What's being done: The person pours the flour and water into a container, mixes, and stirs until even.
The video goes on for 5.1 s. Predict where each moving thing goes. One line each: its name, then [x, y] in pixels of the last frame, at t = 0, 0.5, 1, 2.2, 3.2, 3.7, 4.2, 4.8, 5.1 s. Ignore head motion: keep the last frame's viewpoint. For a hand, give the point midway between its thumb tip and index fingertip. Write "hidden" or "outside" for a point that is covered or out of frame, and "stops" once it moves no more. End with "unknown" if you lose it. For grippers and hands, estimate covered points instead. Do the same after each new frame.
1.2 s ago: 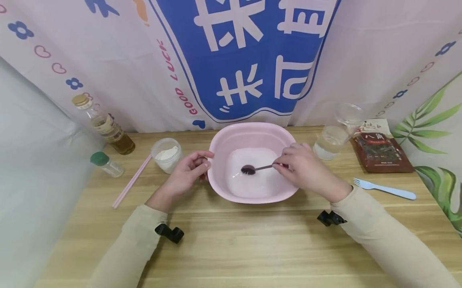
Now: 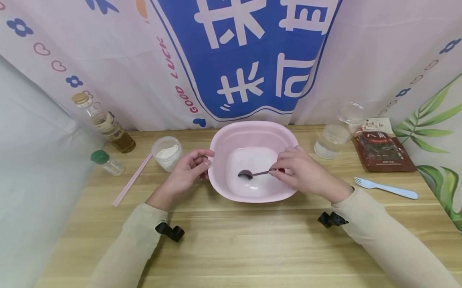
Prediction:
dark brown spoon: [258, 174] [265, 165] [281, 150] [271, 154] [278, 159] [266, 169] [257, 177] [269, 168] [255, 183]
right hand: [265, 175] [272, 164] [283, 151] [272, 158] [280, 159] [270, 170] [265, 174] [274, 171] [264, 183]

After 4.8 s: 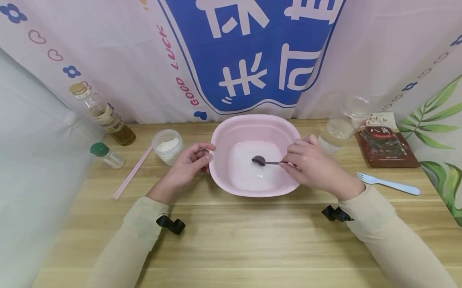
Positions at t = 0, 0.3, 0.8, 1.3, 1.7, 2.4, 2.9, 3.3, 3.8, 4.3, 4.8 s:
dark brown spoon: [271, 163] [257, 178] [270, 154] [278, 174] [257, 158] [272, 150] [251, 172] [278, 160] [259, 167] [259, 170] [277, 151]
right hand: [276, 166] [266, 178] [274, 157] [285, 173] [265, 160] [271, 155] [260, 174] [281, 162] [267, 165] [268, 166] [285, 151]

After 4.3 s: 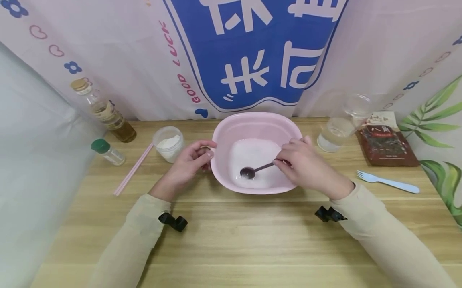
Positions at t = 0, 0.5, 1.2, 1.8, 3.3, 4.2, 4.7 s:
dark brown spoon: [261, 168] [278, 149] [276, 153] [274, 162] [287, 151] [284, 153] [291, 158]
right hand: [270, 164] [287, 149] [286, 150] [285, 159] [293, 149] [295, 149] [298, 152]

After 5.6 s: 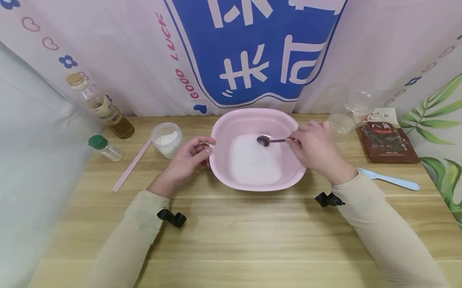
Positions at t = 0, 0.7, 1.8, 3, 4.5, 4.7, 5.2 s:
dark brown spoon: [276, 141] [260, 173] [254, 162] [254, 161] [274, 161] [271, 164] [281, 150]
right hand: [281, 142] [273, 170] [265, 164] [262, 163] [282, 154] [280, 155] [293, 145]

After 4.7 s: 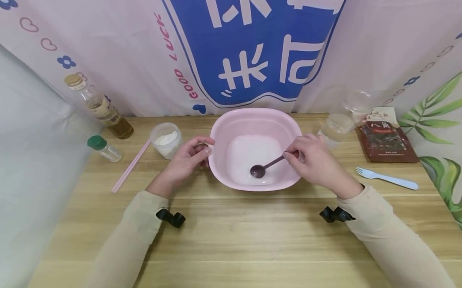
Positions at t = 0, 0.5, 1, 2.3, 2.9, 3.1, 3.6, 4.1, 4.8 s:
dark brown spoon: [271, 164] [281, 150] [275, 149] [257, 164] [278, 142] [262, 147] [267, 169] [276, 141] [272, 171]
right hand: [279, 155] [292, 145] [285, 146] [267, 160] [280, 146] [266, 152] [279, 166] [282, 145] [284, 168]

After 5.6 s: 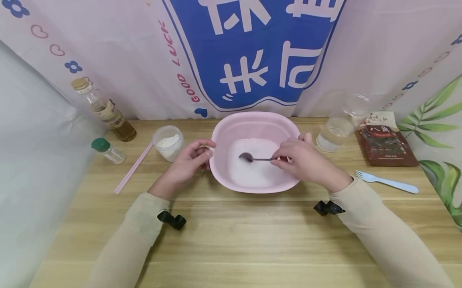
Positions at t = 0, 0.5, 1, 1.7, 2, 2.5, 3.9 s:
dark brown spoon: [259, 159] [254, 169] [277, 146] [248, 169] [266, 148] [274, 166] [258, 167]
right hand: [267, 163] [261, 163] [280, 146] [256, 165] [268, 151] [281, 161] [267, 164]

